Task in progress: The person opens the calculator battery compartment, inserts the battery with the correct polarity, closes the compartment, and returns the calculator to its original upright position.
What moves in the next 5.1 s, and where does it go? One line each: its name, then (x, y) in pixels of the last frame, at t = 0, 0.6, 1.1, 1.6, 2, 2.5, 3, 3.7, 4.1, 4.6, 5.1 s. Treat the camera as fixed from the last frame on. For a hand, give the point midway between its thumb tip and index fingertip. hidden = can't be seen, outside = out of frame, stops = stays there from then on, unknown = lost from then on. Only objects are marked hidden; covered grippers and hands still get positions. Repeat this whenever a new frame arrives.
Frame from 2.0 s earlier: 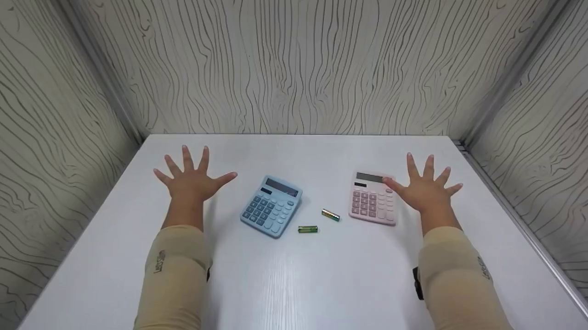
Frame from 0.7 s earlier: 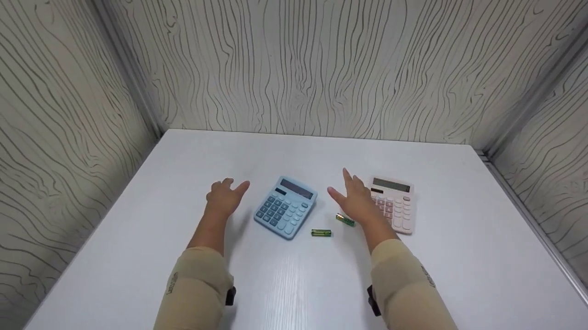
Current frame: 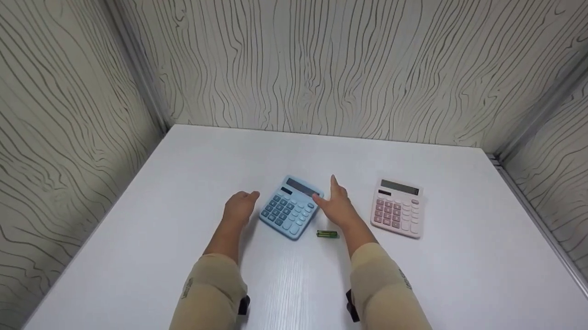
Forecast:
blue calculator: (292, 207) (292, 207) (293, 207) (295, 206) (300, 200) (310, 195) (319, 194) (329, 191) (332, 194) (334, 191) (339, 192)
left hand: (261, 203) (269, 206) (272, 206) (275, 206) (281, 202) (291, 197) (299, 193) (314, 195) (324, 196) (328, 192) (337, 201)
right hand: (332, 192) (324, 196) (322, 198) (324, 197) (331, 191) (344, 187) (355, 186) (367, 177) (367, 177) (375, 170) (370, 182)

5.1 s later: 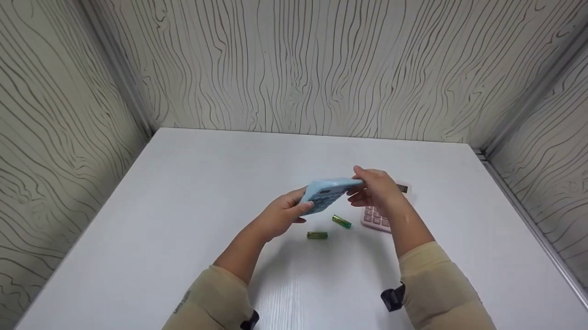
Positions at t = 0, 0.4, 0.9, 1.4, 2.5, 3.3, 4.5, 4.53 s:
blue calculator: (327, 193) (332, 204) (332, 204) (327, 194) (319, 211) (321, 253) (319, 272) (319, 273)
blue battery cover: hidden hidden (341, 205) (342, 194) (325, 214) (321, 263) (319, 281) (319, 281)
left hand: (325, 203) (330, 217) (322, 208) (311, 201) (300, 198) (309, 234) (304, 255) (304, 256)
right hand: (358, 182) (351, 192) (351, 189) (355, 182) (345, 214) (351, 248) (346, 268) (346, 267)

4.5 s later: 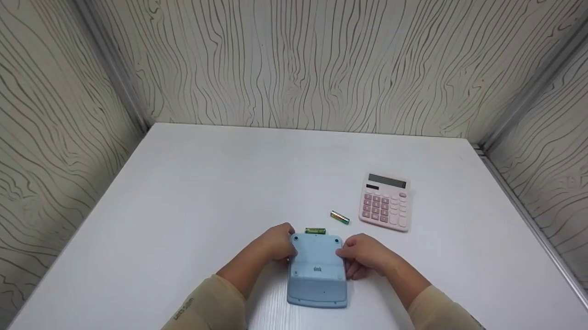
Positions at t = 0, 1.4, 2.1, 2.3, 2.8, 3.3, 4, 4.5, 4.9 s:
blue battery cover: (317, 277) (317, 275) (317, 276) (317, 275) (318, 274) (318, 274) (343, 247) (360, 242) (364, 242)
left hand: (302, 252) (314, 262) stops
right hand: (344, 263) (331, 273) (324, 280) (324, 280) (323, 277) (323, 272) (350, 246) (368, 243) (371, 243)

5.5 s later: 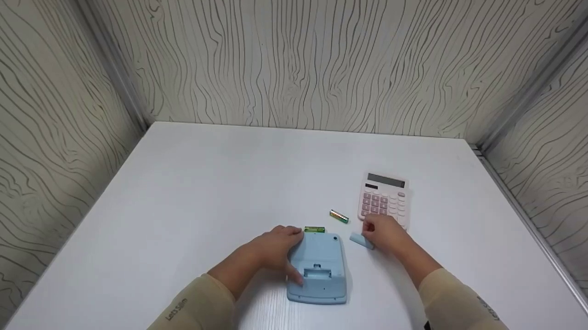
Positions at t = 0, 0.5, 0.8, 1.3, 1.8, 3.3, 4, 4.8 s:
green and gold battery: (315, 229) (315, 229) (315, 229) (312, 228) (311, 228) (327, 221) (337, 241) (332, 265)
right hand: (368, 241) (346, 230) (328, 231) (313, 236) (313, 235) (334, 229) (346, 248) (342, 270)

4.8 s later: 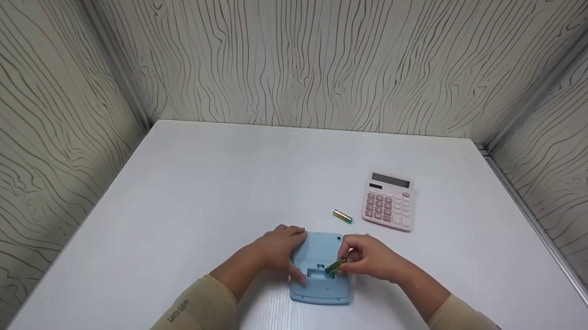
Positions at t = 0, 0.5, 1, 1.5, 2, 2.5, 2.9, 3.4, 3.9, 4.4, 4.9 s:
green and gold battery: (335, 266) (334, 272) (328, 275) (325, 275) stops
right hand: (346, 271) (343, 280) (343, 284) (341, 285) (339, 283) (338, 285) (338, 285) (338, 283) (337, 282) (336, 272) (357, 239)

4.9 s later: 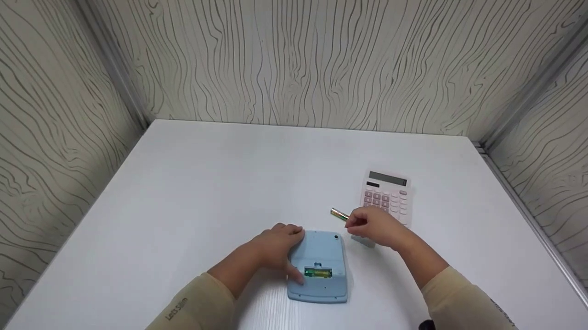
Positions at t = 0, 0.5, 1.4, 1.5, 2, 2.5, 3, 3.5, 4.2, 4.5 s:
blue battery cover: (362, 240) (362, 240) (363, 239) (362, 238) (362, 240) (338, 243) (322, 262) (317, 271) stops
right hand: (354, 237) (366, 238) (366, 244) (367, 243) (368, 238) (344, 242) (327, 260) (323, 270) stops

